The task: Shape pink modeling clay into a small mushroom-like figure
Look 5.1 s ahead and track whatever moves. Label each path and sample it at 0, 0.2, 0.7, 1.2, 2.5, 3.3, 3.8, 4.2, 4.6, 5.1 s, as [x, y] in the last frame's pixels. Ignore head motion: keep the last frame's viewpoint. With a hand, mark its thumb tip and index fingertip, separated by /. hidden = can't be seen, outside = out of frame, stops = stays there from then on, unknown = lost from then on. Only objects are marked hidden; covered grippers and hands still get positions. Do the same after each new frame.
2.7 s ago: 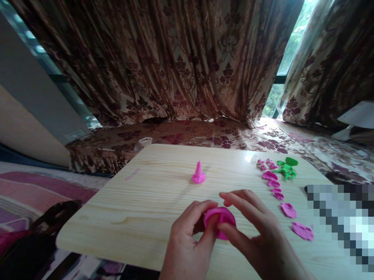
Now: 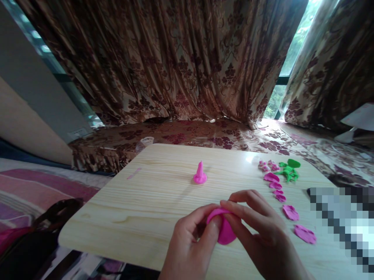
pink clay disc: [223, 225] [223, 222] [226, 216] [226, 214] [219, 213] [222, 219] [220, 218] [220, 222] [222, 226] [221, 218]
left hand: [224, 215]/[229, 204] [223, 215]/[230, 205] [223, 218]/[224, 206] [219, 215]/[220, 208] [218, 210]/[218, 206] [217, 219]/[226, 209] [222, 217]/[225, 217] [217, 219]/[224, 210] [221, 218]/[227, 212] [220, 216]/[223, 207]
right hand: [231, 218]/[219, 206] [230, 218]/[221, 200] [229, 215]/[220, 205] [226, 214]/[223, 210] [228, 218]/[224, 196] [229, 218]/[220, 205] [227, 217]/[222, 196] [225, 218]/[216, 205] [225, 218]/[215, 203] [228, 214]/[219, 204]

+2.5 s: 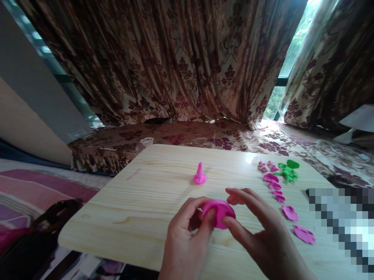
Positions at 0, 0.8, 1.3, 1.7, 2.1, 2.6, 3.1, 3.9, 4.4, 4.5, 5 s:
pink clay disc: [219, 213] [222, 219] [219, 218] [219, 222] [221, 226] [221, 218] [222, 223] [220, 221] outside hidden hidden
left hand: [217, 210]/[218, 206] [216, 219]/[225, 209] [221, 216]/[224, 216] [216, 218]/[224, 210] [220, 218]/[226, 212] [219, 216]/[222, 207] [221, 216]/[226, 213] [215, 217]/[221, 207] outside unknown
right hand: [227, 217]/[223, 196] [228, 217]/[219, 205] [226, 217]/[221, 196] [224, 218]/[215, 205] [224, 217]/[214, 203] [227, 213]/[218, 204] [227, 217]/[217, 207] [226, 216]/[218, 209] outside/[242, 279] unknown

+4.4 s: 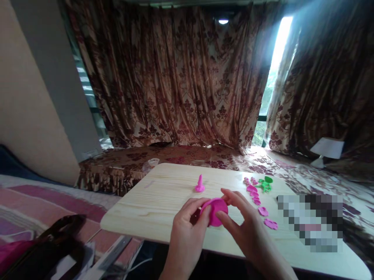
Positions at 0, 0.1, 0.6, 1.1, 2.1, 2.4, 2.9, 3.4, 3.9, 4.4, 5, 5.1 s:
pink clay disc: [215, 211] [217, 217] [205, 242] [207, 257] [211, 258] [211, 265] [209, 256] [207, 262] [208, 267] [211, 262] [214, 267] [213, 265]
left hand: [213, 208]/[215, 201] [213, 213]/[214, 205] [200, 237]/[209, 221] [202, 244]/[210, 230] [208, 249]/[212, 230] [205, 250]/[216, 238] [203, 248]/[207, 230] [206, 252]/[213, 235] [205, 252]/[216, 244] [205, 256]/[205, 248] [206, 255]/[199, 235] [205, 252]/[198, 228]
right hand: [220, 211]/[218, 196] [224, 214]/[218, 206] [214, 234]/[206, 227] [213, 246]/[206, 233] [219, 243]/[209, 236] [214, 249]/[206, 235] [215, 246]/[209, 241] [214, 248]/[204, 242] [211, 250]/[204, 237] [212, 248]/[204, 248] [210, 250]/[201, 244] [209, 250]/[201, 241]

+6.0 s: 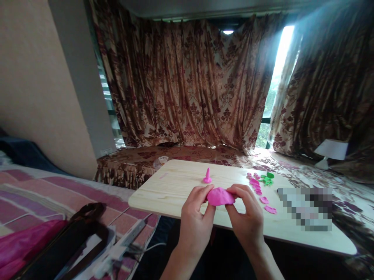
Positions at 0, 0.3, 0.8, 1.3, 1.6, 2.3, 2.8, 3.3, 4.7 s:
pink clay disc: [221, 197] [223, 200] [222, 200] [216, 202] [216, 205] [217, 207] stops
left hand: [213, 199]/[218, 186] [215, 201]/[220, 187] [214, 202]/[222, 190] [213, 204]/[218, 190] [217, 201]/[223, 195] [218, 199]/[221, 195] [217, 198]/[222, 194] [217, 200]/[220, 195] [215, 200]/[217, 193]
right hand: [229, 198]/[226, 192] [230, 198]/[224, 189] [228, 199]/[223, 189] [225, 202]/[218, 194] [224, 200]/[218, 196] [223, 199]/[219, 192] [223, 198]/[218, 194] [224, 198]/[220, 201] [226, 195]/[219, 193]

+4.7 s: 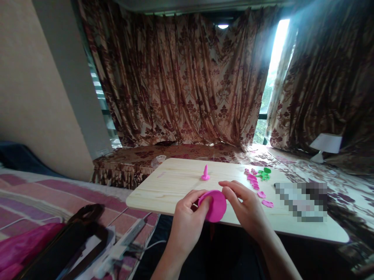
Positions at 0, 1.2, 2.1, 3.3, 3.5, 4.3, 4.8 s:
right hand: [222, 191]/[216, 190] [221, 191]/[215, 189] [221, 194]/[217, 195] [220, 197]/[217, 199] [218, 199]/[215, 201] [221, 194]/[216, 189] [221, 194]/[215, 191]

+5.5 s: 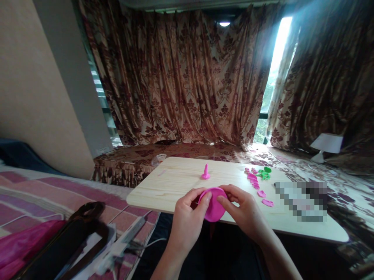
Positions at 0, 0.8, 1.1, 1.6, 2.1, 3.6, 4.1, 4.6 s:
left hand: [211, 195]/[214, 188] [215, 199]/[220, 194] [213, 197]/[216, 190] [210, 194]/[212, 187] [214, 198]/[215, 190] unknown

